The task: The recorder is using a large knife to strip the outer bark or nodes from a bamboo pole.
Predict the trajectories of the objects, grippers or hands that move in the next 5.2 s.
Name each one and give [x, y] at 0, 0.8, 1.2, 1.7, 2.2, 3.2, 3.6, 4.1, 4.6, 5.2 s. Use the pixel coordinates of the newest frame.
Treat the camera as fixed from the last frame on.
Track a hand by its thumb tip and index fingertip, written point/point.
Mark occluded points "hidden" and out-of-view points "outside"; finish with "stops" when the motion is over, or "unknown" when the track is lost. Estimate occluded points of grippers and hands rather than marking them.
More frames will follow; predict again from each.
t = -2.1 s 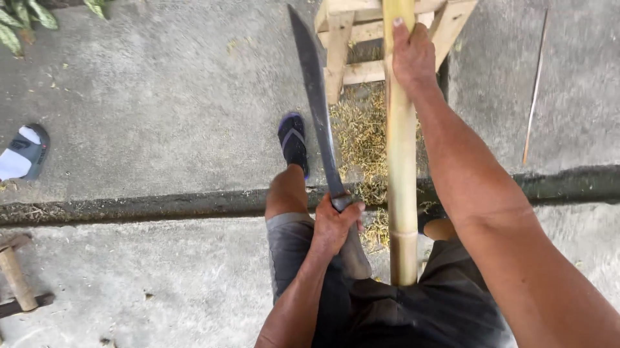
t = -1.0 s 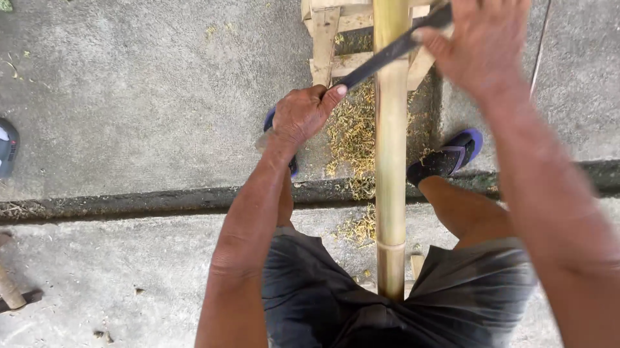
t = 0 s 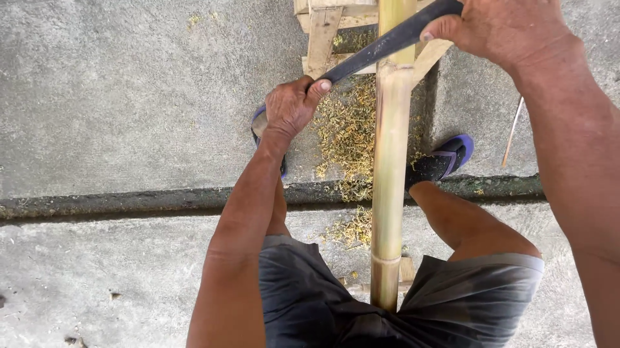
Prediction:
large machete with wooden handle: [366, 56] [369, 43] [372, 59] [366, 50] [366, 58] [371, 60] [373, 61] [380, 80] [378, 46] [391, 43]
left hand: [327, 88]/[314, 102] [326, 63]/[302, 74] [328, 76]/[306, 83] [329, 80]/[306, 91] [330, 74]/[302, 83] [337, 69]/[296, 85] [329, 80]/[296, 93] [340, 98]/[322, 110] [346, 70]/[341, 88] [358, 54]/[338, 72]
right hand: [433, 46]/[446, 29] [444, 28]/[460, 7] [443, 40]/[461, 11] [444, 45]/[455, 31] [437, 45]/[448, 31] [427, 56]/[439, 51] [436, 58]/[447, 41] [439, 71]/[448, 56] [360, 150]/[411, 107] [366, 160]/[389, 122]

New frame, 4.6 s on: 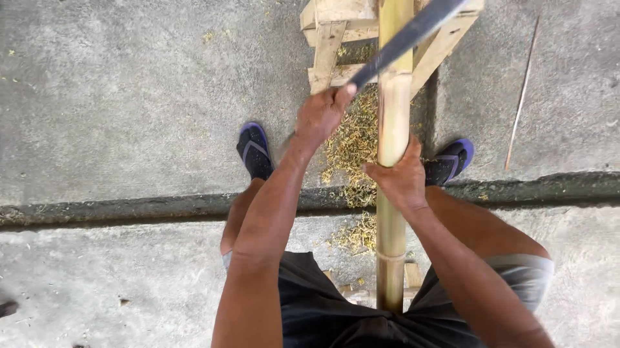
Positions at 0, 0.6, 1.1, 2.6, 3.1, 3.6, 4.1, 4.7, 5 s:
large machete with wooden handle: [380, 62] [392, 60] [398, 61] [376, 55] [386, 57] [358, 43] [362, 53] [368, 53] [348, 47]
bamboo pole: [393, 135] [391, 137] [393, 137] [391, 135] [389, 135] [386, 135] [379, 130] [394, 132] [378, 146]
left hand: [350, 85]/[344, 101] [361, 70]/[342, 87] [365, 68]/[348, 85] [361, 84]/[359, 102] [350, 73]/[334, 85] [345, 64]/[323, 80] [341, 64]/[317, 83] [349, 68]/[327, 86] [337, 64]/[320, 91]
right hand: [364, 161]/[413, 119] [370, 171]/[391, 133] [375, 168]/[391, 132] [372, 168]/[385, 133] [372, 167]/[387, 133] [371, 172]/[375, 140] [365, 162]/[375, 124] [379, 164]/[385, 131] [364, 182]/[376, 146]

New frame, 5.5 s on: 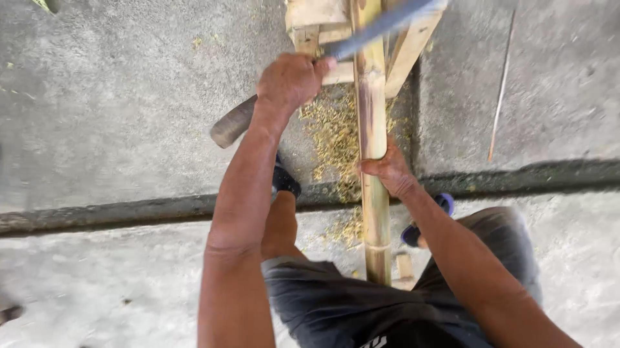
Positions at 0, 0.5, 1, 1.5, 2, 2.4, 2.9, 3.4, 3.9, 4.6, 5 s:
large machete with wooden handle: [351, 44] [345, 70] [359, 68] [364, 102] [363, 89] [357, 80] [357, 80] [357, 84] [358, 89] [363, 77] [368, 80]
left hand: [331, 59]/[310, 86] [319, 89]/[308, 109] [333, 74]/[316, 101] [319, 117]/[317, 111] [301, 107]/[287, 109] [294, 81]/[286, 88] [305, 70]/[286, 85] [299, 73]/[287, 79] [305, 77]/[288, 84] [306, 76]/[292, 90] [302, 86]/[297, 92]
right hand: [358, 166]/[367, 132] [355, 158]/[374, 125] [353, 162]/[370, 133] [417, 97]/[425, 70] [441, 65]/[437, 55] [436, 62]/[436, 60] [437, 69]/[440, 70] [435, 71]/[441, 72] [441, 68]/[447, 73] [445, 49]/[456, 58] [455, 47]/[465, 55]

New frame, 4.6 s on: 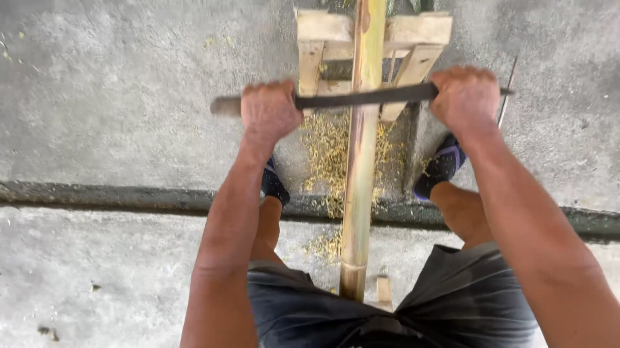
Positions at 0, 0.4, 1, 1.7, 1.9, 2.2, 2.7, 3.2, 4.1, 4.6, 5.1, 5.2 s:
large machete with wooden handle: [356, 99] [361, 102] [367, 103] [363, 98] [364, 96] [363, 107] [372, 111] [369, 109] [345, 64] [348, 79] [344, 62] [346, 98]
left hand: [302, 92]/[287, 103] [298, 100]/[293, 106] [308, 117]/[299, 116] [313, 116]/[306, 114] [314, 116]/[308, 111] [307, 118]/[297, 112] [306, 116]/[302, 111] [309, 122]/[301, 121] [294, 94]/[277, 74] [280, 100]/[275, 90] [277, 85]/[273, 74] [277, 113]/[280, 94]
right hand: [437, 81]/[447, 91] [446, 81]/[455, 89] [453, 73]/[462, 77] [441, 49]/[463, 62] [450, 47]/[464, 57] [450, 69]/[464, 78] [461, 61]/[475, 72] [459, 76]/[470, 82] [424, 78]/[428, 59] [421, 84]/[426, 70] [420, 82]/[425, 65] [425, 90]/[428, 70]

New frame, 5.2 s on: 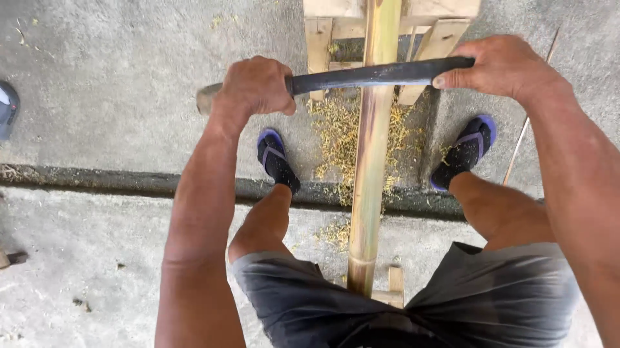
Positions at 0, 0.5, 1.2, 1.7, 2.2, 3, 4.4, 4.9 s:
large machete with wooden handle: [356, 77] [352, 53] [351, 58] [353, 65] [349, 48] [357, 78] [275, 103] [272, 91]
bamboo pole: [372, 140] [372, 140] [372, 140] [372, 140] [372, 140] [372, 140] [370, 141] [367, 152]
left hand: [283, 94]/[286, 73] [278, 72]/[276, 62] [283, 92]/[281, 76] [282, 91]/[281, 82] [281, 86]/[280, 76] [289, 103]/[287, 87] [294, 178]/[289, 177] [280, 163]/[276, 162]
right hand: [443, 69]/[447, 46] [428, 70]/[440, 59] [425, 64]/[436, 55] [430, 61]/[439, 44] [434, 64]/[438, 45] [437, 71]/[447, 59] [354, 75]/[407, 39] [354, 125]/[358, 78]

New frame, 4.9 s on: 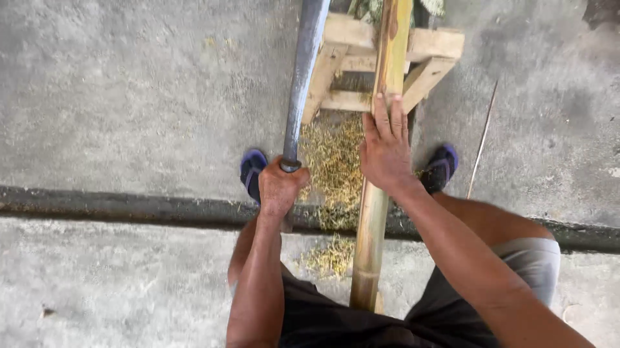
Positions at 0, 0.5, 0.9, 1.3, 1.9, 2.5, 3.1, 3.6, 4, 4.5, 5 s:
large machete with wooden handle: [298, 97] [275, 72] [283, 70] [298, 84] [310, 84] [343, 92] [381, 130] [379, 133] [383, 80] [382, 79] [384, 73]
bamboo pole: [380, 159] [384, 150] [380, 153] [375, 157] [381, 145] [378, 158] [380, 149] stops
left hand: [303, 167]/[295, 167] [298, 147]/[289, 150] [296, 146]/[288, 147] [297, 155]/[291, 153] [306, 160]/[299, 159] [320, 160]/[307, 153] [321, 146]/[316, 127] [315, 132]/[308, 132] [314, 80]/[305, 87] [310, 78]/[301, 86] [310, 71]/[305, 75]
right hand: [375, 133]/[383, 90] outside unknown

